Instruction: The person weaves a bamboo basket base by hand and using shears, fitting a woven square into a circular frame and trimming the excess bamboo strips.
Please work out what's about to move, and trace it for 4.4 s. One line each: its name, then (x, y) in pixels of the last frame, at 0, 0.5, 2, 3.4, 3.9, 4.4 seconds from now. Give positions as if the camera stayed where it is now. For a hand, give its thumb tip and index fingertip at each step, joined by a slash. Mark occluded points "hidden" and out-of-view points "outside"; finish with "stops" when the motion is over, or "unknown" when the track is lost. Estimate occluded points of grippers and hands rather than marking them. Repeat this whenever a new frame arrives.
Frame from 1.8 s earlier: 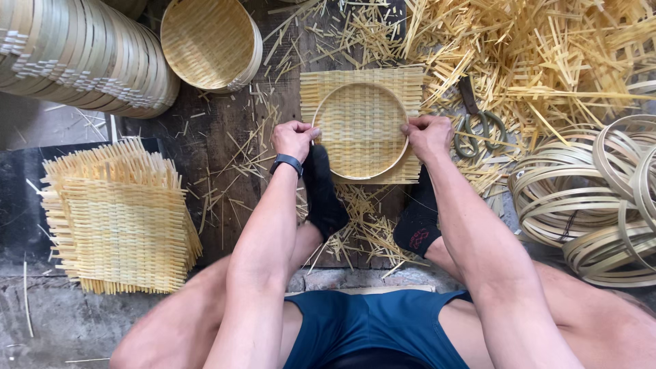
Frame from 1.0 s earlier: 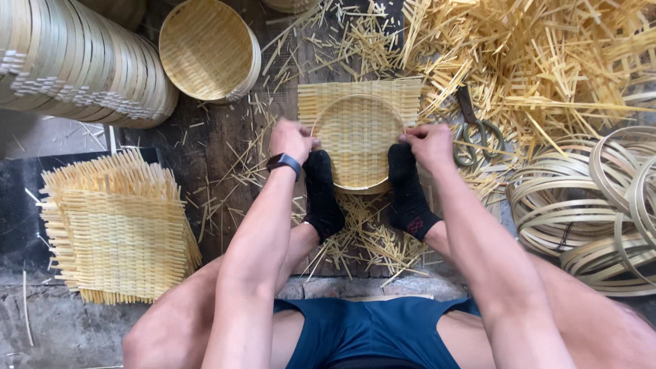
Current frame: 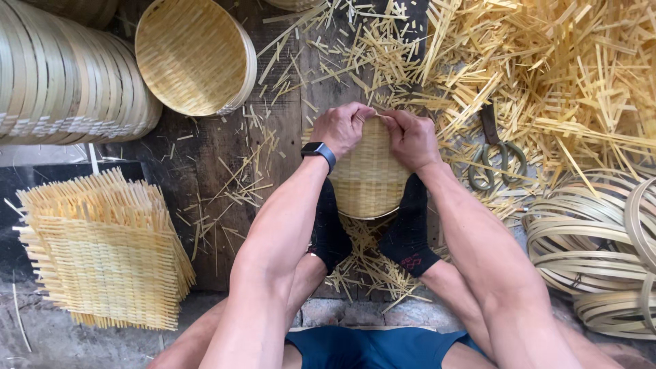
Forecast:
bamboo hoop: (367, 166) (368, 163) (375, 182) (365, 173) (361, 170) (360, 171)
metal shears: (494, 149) (494, 149) (494, 149) (472, 188) (421, 195) (422, 195)
left hand: (370, 109)/(368, 109) (371, 107)/(360, 117) (368, 148)/(346, 110) (378, 191)/(392, 155) (381, 197)/(387, 160) (375, 202)/(389, 166)
right hand: (385, 115)/(384, 111) (395, 111)/(400, 139) (468, 164)/(483, 138) (458, 211)/(456, 199) (412, 204)/(419, 199) (415, 207)/(420, 208)

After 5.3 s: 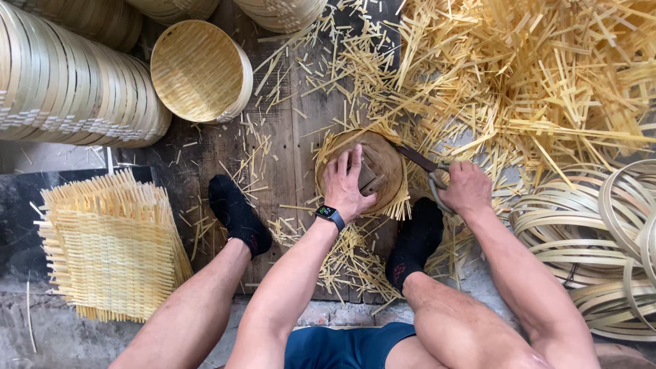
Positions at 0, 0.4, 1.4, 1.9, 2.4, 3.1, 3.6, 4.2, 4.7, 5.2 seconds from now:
metal shears: (430, 169) (430, 170) (418, 161) (415, 160) (424, 161) (413, 157) (422, 163) (425, 161) (430, 163) (434, 172)
left hand: (373, 197)/(359, 143) (365, 201)/(368, 147) (389, 167)/(351, 136) (386, 186)/(372, 142) (377, 200)/(392, 164) (394, 184)/(363, 144) (387, 201)/(381, 152) (372, 200)/(383, 154) (390, 194)/(368, 142) (392, 200)/(389, 153)
right hand: (431, 179)/(451, 171) (435, 178)/(451, 164) (422, 176)/(443, 158) (425, 171)/(444, 162) (437, 168)/(449, 162) (422, 170)/(443, 153) (432, 166)/(446, 156) (437, 165)/(450, 162) (444, 169)/(454, 162) (440, 176)/(454, 162)

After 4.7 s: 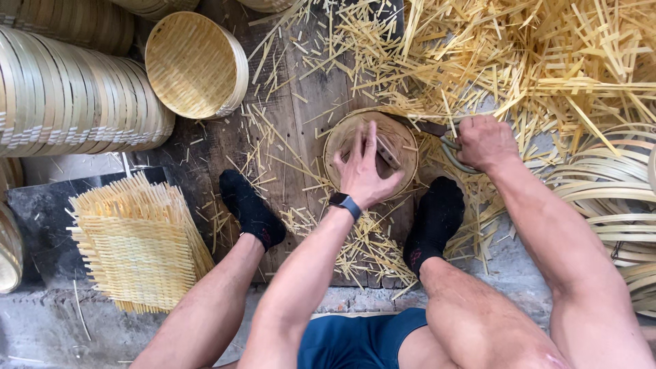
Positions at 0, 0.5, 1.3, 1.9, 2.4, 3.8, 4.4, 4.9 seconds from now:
woven bamboo mat (basket base): (371, 157) (375, 159) (376, 163) (390, 165) (386, 165) (364, 146) (395, 145) (399, 146)
bamboo hoop: (371, 157) (375, 159) (376, 163) (390, 165) (386, 165) (364, 146) (395, 145) (399, 146)
metal shears: (445, 135) (450, 145) (455, 122) (510, 102) stops
round wooden mold with handle: (371, 157) (374, 160) (374, 164) (386, 170) (382, 169) (370, 146) (394, 155) (392, 156)
left hand: (400, 174)/(370, 120) (402, 180)/(395, 130) (389, 199)/(409, 162) (389, 125)/(383, 122) (339, 135)/(335, 135) (345, 183)/(337, 167) (382, 151)/(376, 135) (362, 143)/(364, 137)
right hand: (461, 141)/(472, 132) (457, 149)/(472, 132) (463, 135)/(480, 139) (421, 151)/(425, 146) (423, 164)/(433, 158) (418, 161)/(433, 147) (382, 180)/(412, 150) (386, 175)/(403, 155)

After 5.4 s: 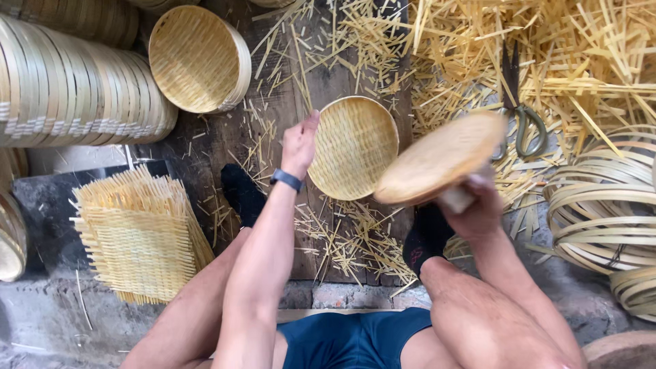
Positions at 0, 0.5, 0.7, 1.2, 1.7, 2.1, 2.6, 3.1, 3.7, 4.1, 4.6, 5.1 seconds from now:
woven bamboo mat (basket base): (352, 148) (337, 137) (330, 124) (188, 59) (163, 61) (165, 66) (149, 86) (149, 86) (177, 43) (206, 45) (212, 44) (212, 44)
bamboo hoop: (352, 148) (337, 137) (330, 124) (188, 59) (163, 61) (165, 66) (149, 86) (149, 86) (177, 43) (206, 45) (212, 44) (212, 44)
round wooden mold with handle: (443, 160) (451, 170) (438, 175) (411, 184) (412, 181) (401, 165) (383, 134) (384, 135) (384, 127) (384, 127) (384, 127) (399, 115)
square woven bamboo mat: (137, 246) (137, 246) (137, 246) (137, 246) (137, 246) (137, 246) (137, 246) (137, 246) (137, 246) (137, 246) (137, 246) (153, 261)
left hand: (312, 113)/(317, 122) (398, 152)/(380, 128) (363, 171)/(364, 153) (225, 117)/(234, 101) (220, 118)/(218, 98) (217, 114)/(212, 95) (174, 255)/(136, 237) (183, 133)/(130, 86) (170, 24)/(146, 1) (173, 28)/(155, 3) (174, 181)/(144, 147) (202, 264)/(193, 258)
right hand: (473, 178)/(445, 155) (475, 190)/(461, 161) (459, 193)/(446, 167) (429, 201)/(429, 170) (430, 198)/(429, 165) (421, 179)/(407, 157) (454, 150)/(439, 138) (425, 148)/(433, 119) (226, 88)/(250, 106) (225, 81)/(236, 92) (410, 148)/(425, 141) (428, 153)/(426, 162)

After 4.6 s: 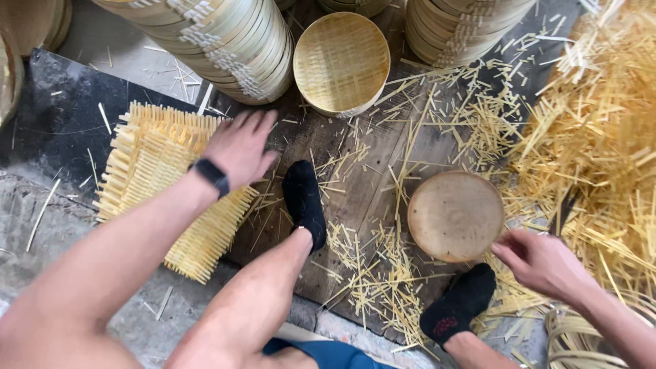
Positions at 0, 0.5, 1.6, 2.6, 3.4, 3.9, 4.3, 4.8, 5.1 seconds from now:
square woven bamboo mat: (174, 200) (176, 208) (462, 217) (465, 215) (477, 212) (481, 224) stops
left hand: (273, 155)/(269, 110) (225, 238)/(216, 227) (409, 173)/(410, 184) (426, 257)/(470, 231) (449, 261)/(483, 229) (490, 255)/(518, 213) outside (638, 294)/(600, 333) (584, 267)/(536, 306)
right hand: (494, 248)/(502, 249) (479, 252)/(466, 256) (487, 251)/(491, 244) (493, 245)/(497, 242) outside outside outside (621, 367)/(621, 359) (577, 331)/(578, 320)

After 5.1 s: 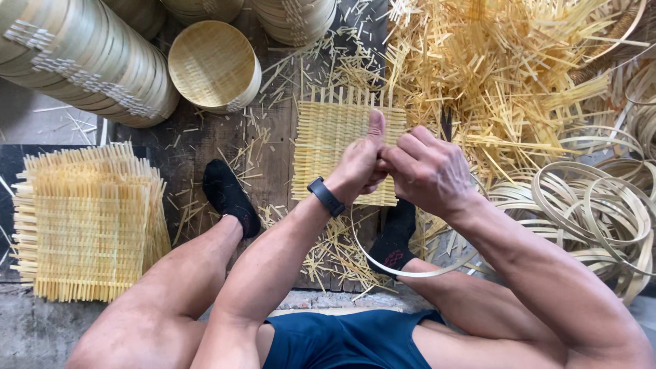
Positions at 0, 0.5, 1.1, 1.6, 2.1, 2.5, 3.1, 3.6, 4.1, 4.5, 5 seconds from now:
square woven bamboo mat: (344, 149) (344, 149) (344, 149) (344, 149) (344, 149) (344, 149) (344, 149) (344, 149) (345, 130) (348, 126) (340, 139)
bamboo hoop: (418, 215) (377, 154) (370, 139) (355, 128) (337, 145) (335, 146) (335, 148) (334, 150) (341, 143) stops
left hand: (374, 112)/(369, 161) (322, 99)/(336, 116) (307, 106)/(321, 129) (285, 107)/(299, 123) (295, 142)/(290, 130) (294, 146)/(288, 141) (296, 148)/(289, 144) (293, 149)/(287, 145) (337, 113)/(335, 101) (336, 107)/(337, 103) (341, 102)/(338, 107)
right hand: (394, 161)/(387, 150) (443, 111)/(423, 129) (438, 114)/(423, 138) (423, 124)/(400, 141) (378, 146)/(380, 138) (376, 148)/(380, 143) (376, 150)/(380, 144) (376, 153)/(381, 147) (311, 187)/(312, 152) (321, 163)/(321, 143) (350, 103)/(348, 105)

